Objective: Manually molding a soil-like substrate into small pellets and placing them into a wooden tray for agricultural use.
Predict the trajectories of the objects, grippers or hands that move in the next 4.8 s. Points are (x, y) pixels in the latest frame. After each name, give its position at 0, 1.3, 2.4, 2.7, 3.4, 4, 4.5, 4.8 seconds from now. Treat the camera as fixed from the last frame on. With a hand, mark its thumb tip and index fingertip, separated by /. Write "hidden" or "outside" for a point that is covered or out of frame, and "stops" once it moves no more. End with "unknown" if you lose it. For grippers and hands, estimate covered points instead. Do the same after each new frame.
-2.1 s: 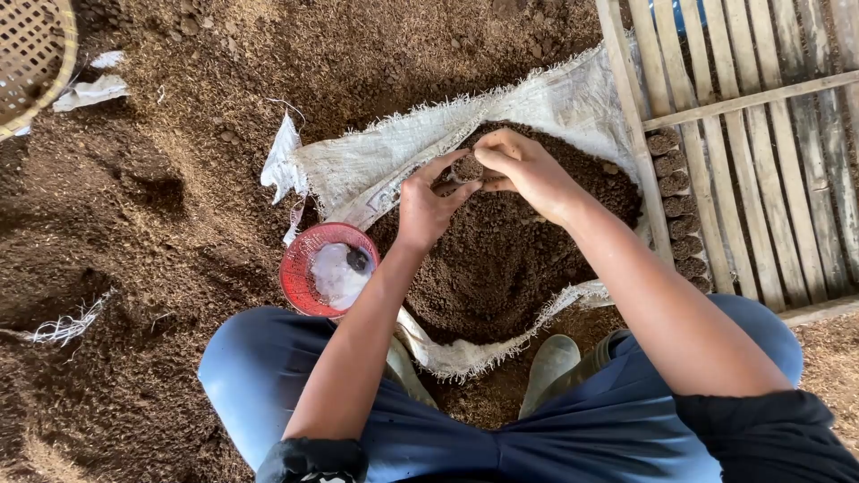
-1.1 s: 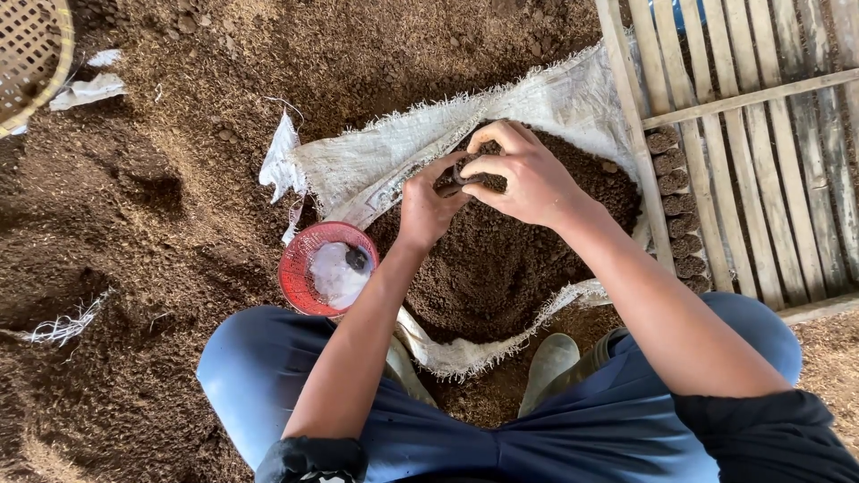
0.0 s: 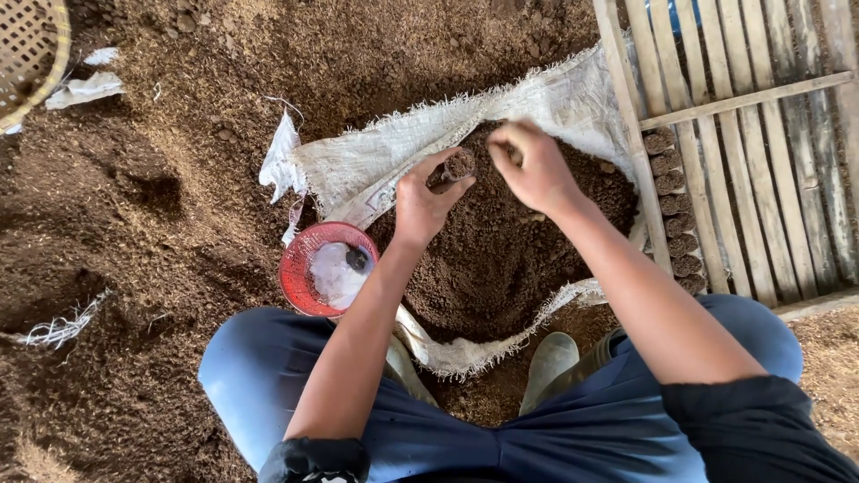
soil pellet in a small plastic sleeve: (456, 165) (470, 193) (478, 202) stops
left hand: (470, 176)/(457, 146) (484, 205)/(474, 175) (496, 218)/(492, 187) stops
right hand: (490, 152)/(488, 148) (530, 141)/(519, 165) (547, 113)/(538, 144) (555, 109)/(536, 138) (551, 113)/(534, 148) (553, 112)/(536, 144) (544, 114)/(532, 141) (491, 150)/(492, 147)

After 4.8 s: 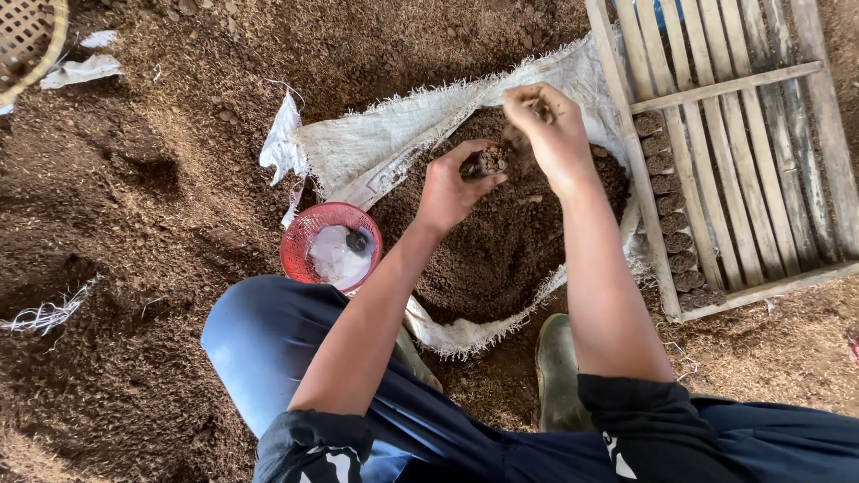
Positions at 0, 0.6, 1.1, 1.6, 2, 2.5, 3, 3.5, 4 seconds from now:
right hand: (504, 103)/(503, 105) (486, 154)/(501, 117) (497, 133)/(498, 118) (486, 158)/(492, 134) (488, 140)/(491, 130) (476, 158)/(490, 131) (485, 141)/(493, 131) (479, 160)/(491, 131) (490, 139)/(493, 130)

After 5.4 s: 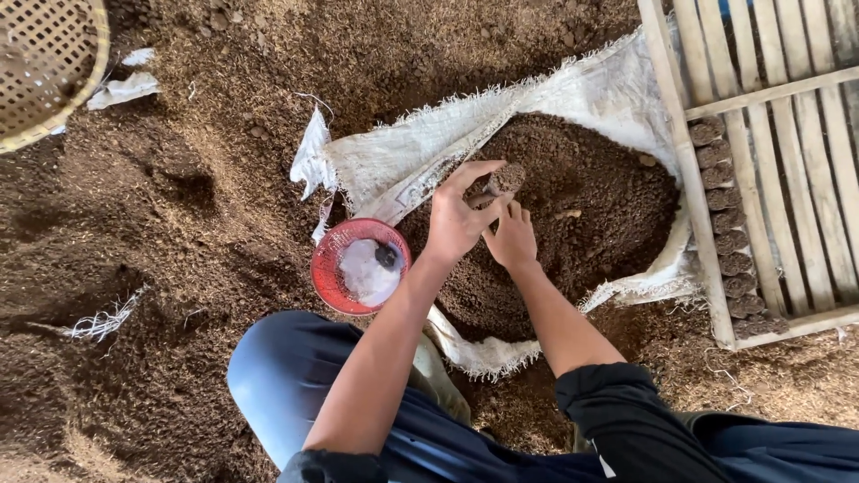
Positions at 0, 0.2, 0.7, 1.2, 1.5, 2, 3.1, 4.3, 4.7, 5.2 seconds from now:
soil pellet in a small plastic sleeve: (505, 180) (501, 183) (506, 185) (514, 193) (513, 191) (508, 187) (505, 179) (506, 180) (507, 176) (523, 170)
left hand: (508, 195)/(501, 161) (508, 198)/(501, 164) (518, 204)/(510, 168) (530, 211)/(524, 176) (529, 210)/(520, 177) (525, 200)/(514, 167) (518, 192)/(507, 160) (520, 190)/(505, 158) (519, 187)/(501, 158) (532, 185)/(516, 150)
right hand: (485, 225)/(501, 202) (490, 231)/(495, 230) (594, 108)/(581, 142) (584, 96)/(572, 142) (577, 98)/(567, 134) (508, 187)/(509, 156) (502, 186)/(511, 153) (507, 166)/(503, 155) (520, 168)/(507, 150) (513, 185)/(533, 150)

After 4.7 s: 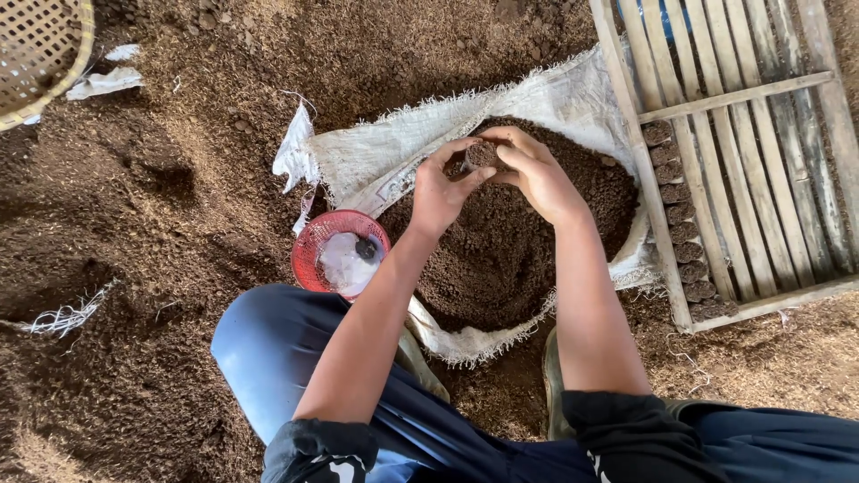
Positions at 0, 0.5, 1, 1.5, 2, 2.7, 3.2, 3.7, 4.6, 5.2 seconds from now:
soil pellet in a small plastic sleeve: (481, 157) (496, 155) (607, 183) (775, 274) (757, 305) (751, 308) (745, 307) (747, 308) (734, 307) (748, 310)
left hand: (491, 168)/(475, 143) (503, 166)/(489, 135) (572, 179)/(558, 148) (601, 218)/(597, 200) (599, 218)/(597, 202) (597, 217)/(600, 202) (594, 217)/(597, 202) (593, 219)/(598, 203) (592, 219)/(599, 206) (595, 222)/(603, 210)
right hand: (492, 147)/(480, 133) (486, 165)/(504, 136) (586, 188)/(604, 169) (746, 278)/(771, 272) (736, 314)/(750, 305) (753, 309)/(750, 304) (755, 304)/(744, 302) (734, 310)/(758, 307) (749, 303)/(736, 305) (733, 318)/(746, 307)

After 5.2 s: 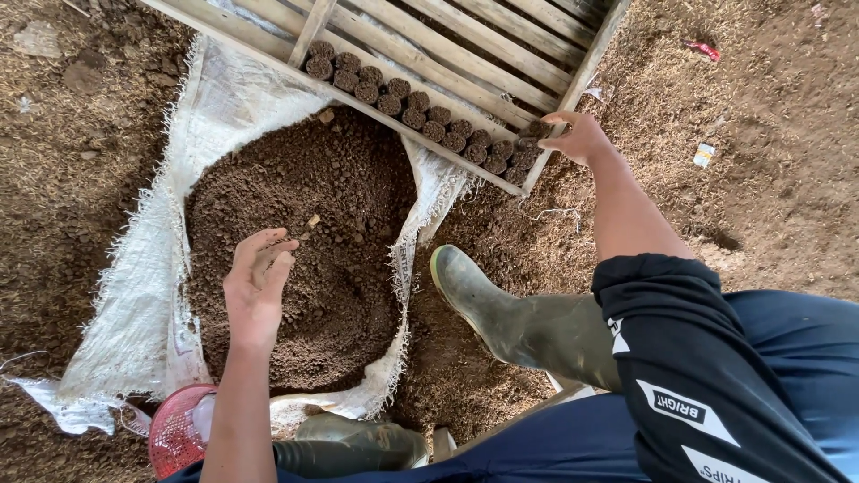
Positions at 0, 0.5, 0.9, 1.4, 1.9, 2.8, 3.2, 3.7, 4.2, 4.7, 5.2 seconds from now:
soil pellet in a small plastic sleeve: (538, 131) (537, 132) (530, 155) stops
small empty clear plastic sleeve: hidden hidden hidden hidden hidden hidden (178, 429) (186, 413) (190, 375) (200, 351) (207, 321)
left hand: (285, 255)/(284, 233) (287, 255)/(284, 234) (284, 259)/(280, 236) (223, 271)/(240, 266) (245, 383)/(230, 382) (234, 404)/(218, 405) (182, 422)/(167, 406) (192, 416)/(171, 401) (248, 396)/(242, 389) (191, 352)/(196, 340) (204, 332)/(210, 324)
right hand: (539, 142)/(544, 119) (533, 152)/(543, 118) (567, 91)/(560, 101) (292, 204)/(309, 218) (270, 297)/(269, 290) (218, 334)/(222, 326) (158, 465)/(169, 418) (178, 417)/(183, 413) (192, 371)/(200, 359) (188, 347)/(193, 333) (213, 330)/(221, 314)

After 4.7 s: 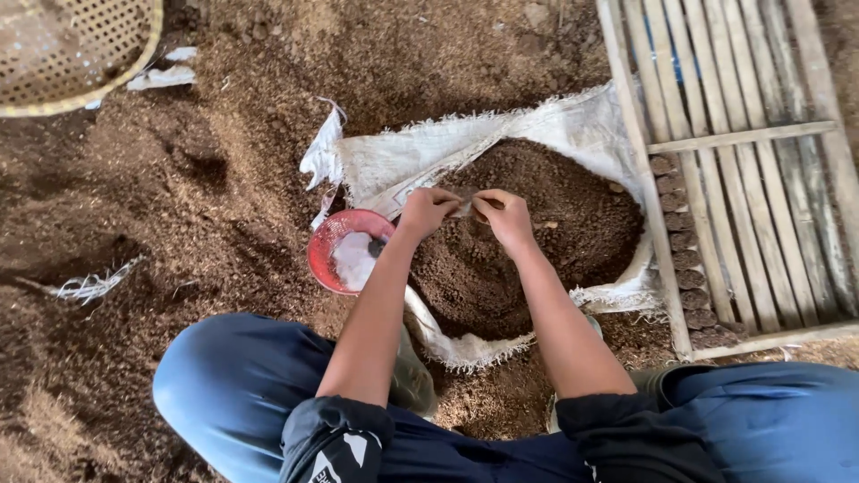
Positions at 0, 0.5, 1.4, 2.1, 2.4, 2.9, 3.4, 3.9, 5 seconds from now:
small empty clear plastic sleeve: (463, 208) (500, 200) (494, 192) (493, 195) (496, 196) (493, 197) (489, 204) (488, 204) (467, 193)
left hand: (457, 203)/(459, 201) (491, 203)/(489, 203) (485, 194)/(487, 194) (483, 194)/(483, 193) (486, 200)/(487, 199) (480, 198)/(488, 201) (474, 199)/(487, 200) (474, 204)/(487, 200) (469, 200)/(471, 195)
right hand: (477, 199)/(476, 197) (506, 207)/(507, 205) (495, 198)/(494, 193) (501, 197)/(501, 194) (500, 198)/(499, 196) (500, 195)/(500, 193) (495, 203)/(497, 199) (493, 205)/(495, 204) (485, 187)/(482, 192)

